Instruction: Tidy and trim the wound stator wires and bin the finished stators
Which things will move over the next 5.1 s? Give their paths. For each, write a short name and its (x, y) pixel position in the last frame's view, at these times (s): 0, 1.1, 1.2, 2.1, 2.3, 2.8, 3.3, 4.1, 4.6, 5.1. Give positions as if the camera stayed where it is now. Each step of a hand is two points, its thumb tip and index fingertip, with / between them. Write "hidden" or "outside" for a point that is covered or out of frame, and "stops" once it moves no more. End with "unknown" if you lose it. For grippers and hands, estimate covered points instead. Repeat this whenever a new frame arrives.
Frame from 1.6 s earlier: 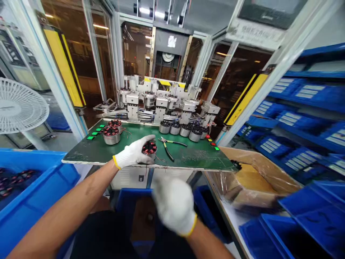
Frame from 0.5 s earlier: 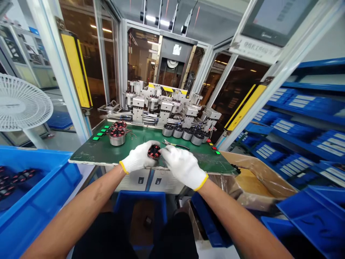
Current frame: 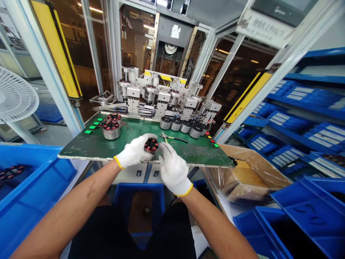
copper-wound stator: (151, 147) (151, 148) (151, 148) (151, 149) (150, 148) (149, 149) (128, 182) (135, 227) (128, 219) (122, 212)
left hand: (154, 156)/(156, 139) (155, 152)/(157, 140) (155, 153)/(158, 139) (148, 157)/(160, 140) (147, 156)/(153, 133) (156, 158)/(149, 141) (134, 190)/(135, 172) unknown
right hand: (161, 154)/(158, 153) (164, 151)/(160, 159) (163, 154)/(159, 155) (143, 175)/(139, 180) (148, 187)/(144, 193) (160, 148)/(154, 139) (150, 184)/(145, 199) (135, 233)/(134, 193) (124, 226)/(131, 216) (163, 147)/(171, 131)

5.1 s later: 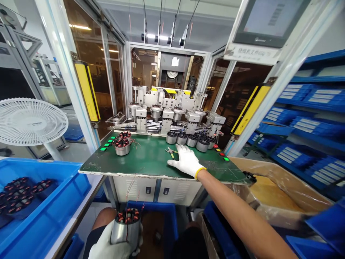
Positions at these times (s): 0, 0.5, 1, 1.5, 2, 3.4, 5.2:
copper-wound stator: (127, 227) (124, 226) (128, 235) (127, 237) (124, 241) (126, 257) outside
green-and-black cutting pliers: (173, 153) (170, 178) (159, 221) (155, 232) (164, 231) (148, 228) (168, 152)
left hand: (130, 240)/(134, 220) (127, 243)/(134, 223) (129, 258)/(135, 230) outside/(132, 235) outside/(124, 223) outside/(128, 232) (6, 222)/outside
right hand: (168, 161)/(176, 145) (184, 186)/(171, 171) (182, 220)/(154, 206) (171, 235)/(153, 225) (181, 246)/(161, 235) (171, 234)/(145, 209) (171, 154)/(173, 149)

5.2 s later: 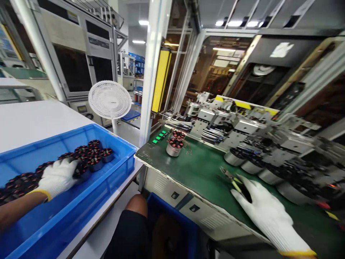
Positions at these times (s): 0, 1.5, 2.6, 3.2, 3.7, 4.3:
copper-wound stator: (174, 147) (197, 174) (205, 171) (203, 174) (197, 177) (196, 175)
green-and-black cutting pliers: (234, 182) (303, 227) stops
left hand: (84, 175)/(81, 165) (208, 188)/(201, 180) (224, 183)/(220, 178) (218, 182)/(216, 178) (214, 180)/(211, 175) (197, 189)/(203, 173)
right hand: (238, 187)/(239, 178) (235, 173)/(232, 172) (244, 192)/(238, 191) (226, 180)/(224, 181) (226, 183)/(223, 187) (254, 184)/(242, 185)

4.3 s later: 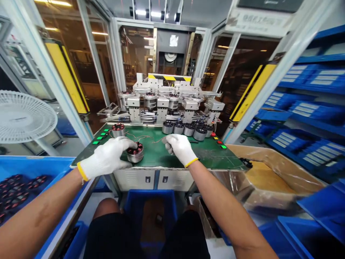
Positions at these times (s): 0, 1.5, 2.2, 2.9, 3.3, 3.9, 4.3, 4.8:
copper-wound stator: (135, 152) (140, 155) (141, 156) (144, 154) (144, 151) (144, 152) stops
left hand: (133, 160)/(136, 147) (137, 148)/(134, 147) (136, 157)/(152, 146) (147, 158)/(151, 150) (149, 155)/(149, 148) (148, 153)/(149, 149) (150, 156)/(150, 149) (151, 156)/(150, 152)
right hand: (167, 139)/(163, 142) (157, 152)/(153, 150) (136, 176)/(134, 172) (161, 140)/(156, 142) (157, 163)/(155, 169) (152, 161)/(148, 167) (150, 162)/(150, 168) (155, 159)/(152, 151)

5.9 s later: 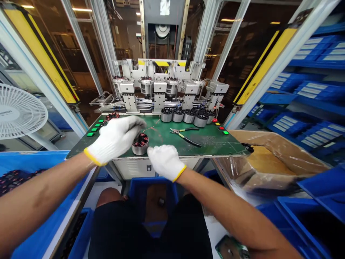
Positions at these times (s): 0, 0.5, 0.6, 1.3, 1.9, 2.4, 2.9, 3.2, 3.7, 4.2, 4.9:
left hand: (140, 130)/(145, 129) (143, 148)/(146, 145) (141, 149)/(146, 145) (146, 140)/(148, 141) (147, 143)/(146, 138) (143, 145)/(144, 131) (146, 147)/(144, 131) (144, 149)/(144, 131) (144, 149)/(144, 132) (138, 152)/(147, 134) (153, 148)/(143, 139)
right hand: (153, 154)/(153, 154) (147, 161)/(147, 158) (144, 164)/(145, 161) (143, 160)/(145, 160) (155, 154)/(157, 155) (141, 149)/(141, 137) (149, 141)/(146, 152) (147, 146)/(150, 143) (151, 147)/(150, 145) (142, 154)/(141, 160) (169, 177)/(166, 180)

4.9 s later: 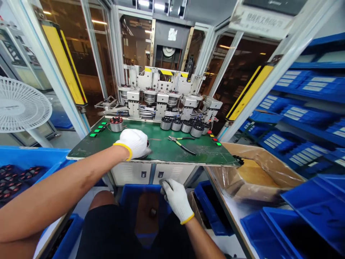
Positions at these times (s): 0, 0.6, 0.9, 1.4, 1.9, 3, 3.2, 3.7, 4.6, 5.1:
left hand: (153, 151)/(144, 143) (141, 151)/(147, 139) (139, 153)/(147, 143) (149, 141)/(147, 137) (147, 151)/(148, 139) (149, 150)/(152, 139) (135, 139)/(132, 125) (145, 162)/(148, 162) (151, 143)/(156, 139) (144, 153)/(149, 148)
right hand: (166, 181)/(161, 184) (152, 154)/(151, 154) (170, 148)/(170, 150) (144, 123)/(146, 121) (158, 154)/(155, 150) (159, 152)/(158, 152) (158, 152)/(157, 151) (159, 150)/(155, 147) (152, 167)/(152, 164) (164, 145)/(160, 142)

